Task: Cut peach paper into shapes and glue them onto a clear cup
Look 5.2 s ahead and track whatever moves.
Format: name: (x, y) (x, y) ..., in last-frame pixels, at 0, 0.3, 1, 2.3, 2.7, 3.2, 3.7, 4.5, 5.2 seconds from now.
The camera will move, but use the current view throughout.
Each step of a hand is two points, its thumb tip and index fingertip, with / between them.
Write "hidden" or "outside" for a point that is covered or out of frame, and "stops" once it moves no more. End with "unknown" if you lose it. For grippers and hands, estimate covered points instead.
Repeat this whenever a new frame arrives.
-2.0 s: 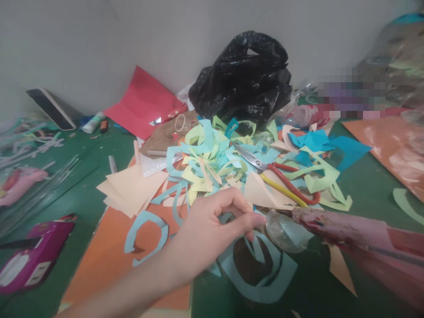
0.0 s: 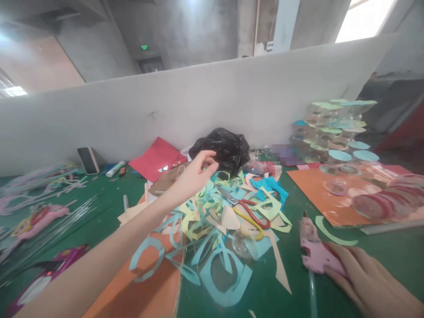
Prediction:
peach paper square: (138, 215) (138, 215) (148, 221) (244, 240) (246, 238) (247, 240) (242, 242) (233, 236) (255, 222)
clear plastic cup: (244, 246) (244, 246) (244, 246) hidden hidden hidden hidden hidden (263, 227)
left hand: (216, 164)/(215, 156) (161, 187)/(162, 185) (135, 219)/(135, 209) (229, 222)/(228, 219) (230, 224)/(229, 215) (230, 226)/(231, 217) (229, 225)/(230, 217) (196, 207)/(200, 213) (218, 218)/(216, 223)

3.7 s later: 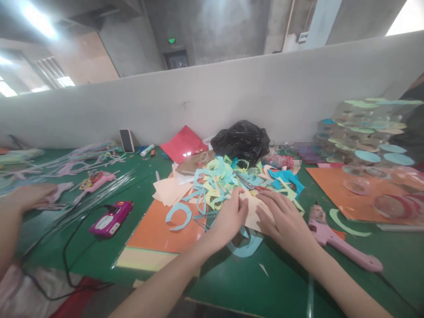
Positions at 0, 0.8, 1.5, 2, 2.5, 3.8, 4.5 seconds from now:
peach paper square: (256, 213) (249, 207) (270, 198) (262, 201) (259, 201) stops
clear plastic cup: hidden hidden (277, 205) (272, 211) (272, 212) (265, 206) (264, 204)
left hand: (246, 199)/(247, 194) (221, 179)/(222, 186) (238, 191)/(235, 196) (269, 216)/(246, 183) (267, 211)/(254, 202) (247, 199)/(243, 207) (246, 198)/(244, 206)
right hand: (261, 210)/(254, 199) (258, 224)/(250, 220) (281, 198)/(281, 206) (273, 196)/(274, 206) (269, 196)/(264, 197) (259, 210)/(262, 198) (258, 210)/(262, 197)

